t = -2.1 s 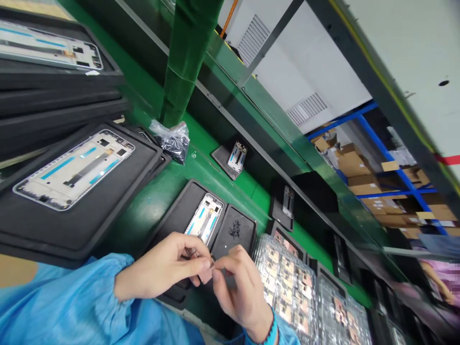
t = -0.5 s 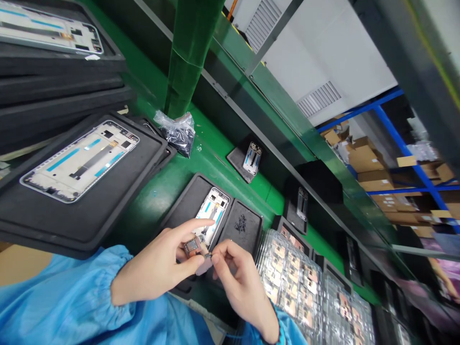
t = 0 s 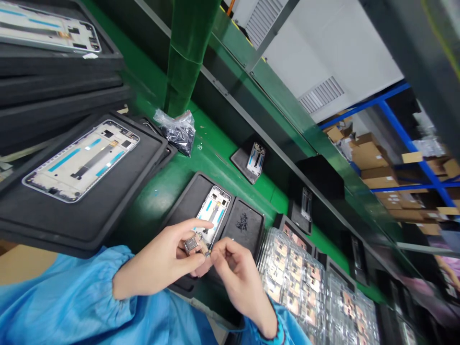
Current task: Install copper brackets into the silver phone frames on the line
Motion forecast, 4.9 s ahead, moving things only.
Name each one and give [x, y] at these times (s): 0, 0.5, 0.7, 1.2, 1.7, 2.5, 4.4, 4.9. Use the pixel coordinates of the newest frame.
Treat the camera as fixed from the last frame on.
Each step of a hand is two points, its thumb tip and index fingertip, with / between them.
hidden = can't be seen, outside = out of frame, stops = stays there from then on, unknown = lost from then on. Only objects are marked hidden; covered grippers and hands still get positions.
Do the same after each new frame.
copper bracket: [198, 250] [266, 236] [278, 222] [247, 192] [220, 196] [220, 194] hidden hidden
black foam tray with silver phone frame: [201, 218] [201, 218] [201, 218] [201, 218] [201, 218] [201, 218] [223, 147] [246, 150]
left hand: [208, 253]/[211, 228] [230, 222]/[232, 210] [216, 212]/[225, 202] [218, 216]/[224, 200] [212, 238]/[233, 225] [210, 236]/[236, 227] [229, 137]/[223, 131] unknown
right hand: [216, 247]/[216, 262] [276, 241]/[269, 223] [292, 224]/[277, 213] [249, 194]/[246, 188] [223, 201]/[219, 194] [221, 198]/[217, 191] outside/[435, 337] outside

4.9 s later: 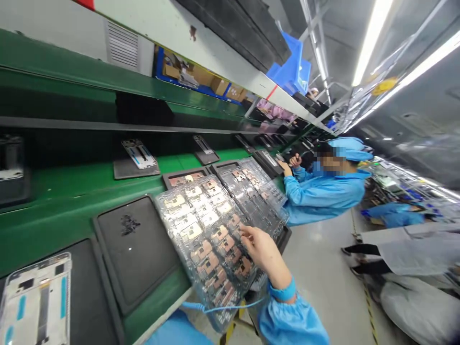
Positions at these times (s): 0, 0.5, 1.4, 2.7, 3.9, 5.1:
copper bracket: hidden hidden [19, 344] outside [36, 337] outside
right hand: [248, 233]/[242, 228] [250, 239]/[239, 233] [138, 227]/[135, 231] [41, 330]/[41, 338] [44, 344]/outside [16, 338]/[27, 322]

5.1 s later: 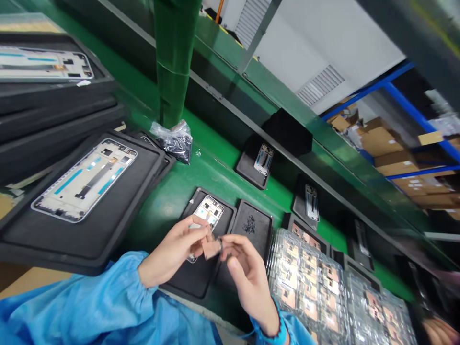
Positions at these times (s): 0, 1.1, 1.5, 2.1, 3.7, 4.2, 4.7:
copper bracket: [211, 246] [210, 207] [208, 205] [209, 205] hidden hidden hidden
left hand: [212, 227]/[208, 231] [187, 240]/[207, 234] [186, 238]/[208, 233] [185, 237]/[207, 231] unknown
right hand: [222, 254]/[222, 248] [211, 213]/[208, 206] [208, 210]/[204, 203] [209, 211]/[204, 202] [242, 283]/[242, 266] unknown

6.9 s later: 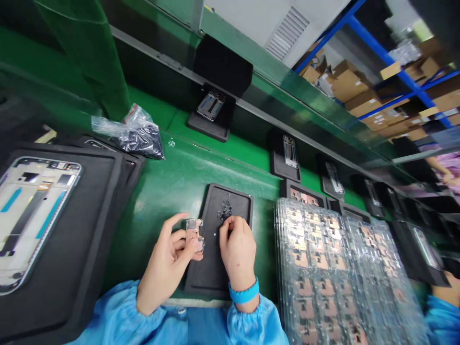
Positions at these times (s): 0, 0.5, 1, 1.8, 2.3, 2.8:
copper bracket: [194, 236] [203, 256] [200, 255] [200, 262] [202, 266] [202, 273]
left hand: [195, 235]/[188, 217] [201, 270]/[200, 288] [207, 271]/[210, 277] [195, 273]/[208, 248] [196, 279]/[210, 251] [199, 278]/[212, 255]
right hand: [229, 222]/[225, 227] [210, 277]/[206, 287] [211, 277]/[206, 279] [205, 272]/[203, 281] [204, 278]/[203, 286] [203, 285]/[205, 299]

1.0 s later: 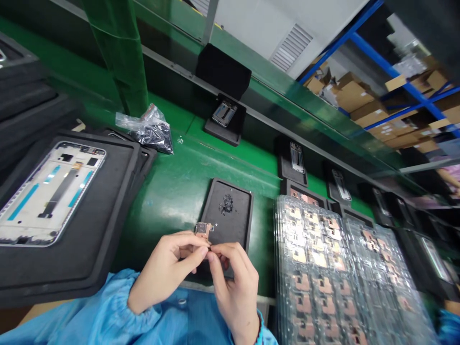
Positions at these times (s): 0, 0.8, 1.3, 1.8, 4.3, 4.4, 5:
copper bracket: [203, 235] [203, 244] [204, 247] [205, 252] hidden hidden [213, 234]
black foam tray with silver phone frame: [55, 211] [55, 211] [55, 211] [55, 211] [113, 223] [122, 226] [156, 250]
left hand: [209, 248]/[211, 255] [198, 252]/[210, 232] [199, 258]/[213, 235] [202, 256]/[214, 238] [55, 253]/[62, 223] [67, 253]/[68, 223] [100, 270]/[101, 236]
right hand: [213, 254]/[208, 255] [207, 252]/[205, 262] [206, 258]/[205, 266] [205, 261]/[206, 276] unknown

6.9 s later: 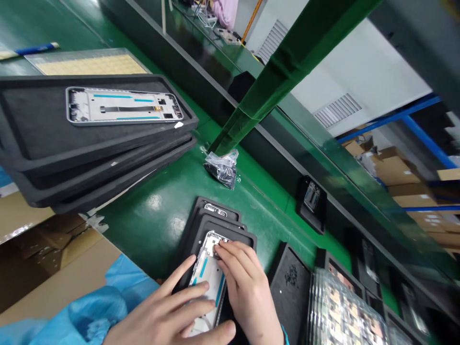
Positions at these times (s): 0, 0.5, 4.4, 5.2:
copper bracket: hidden hidden outside [260, 275]
left hand: [205, 327]/[232, 325] [198, 316]/[230, 324] unknown
right hand: [223, 260]/[212, 247] [226, 259]/[217, 257] outside/[289, 334] [310, 294]/[301, 293]

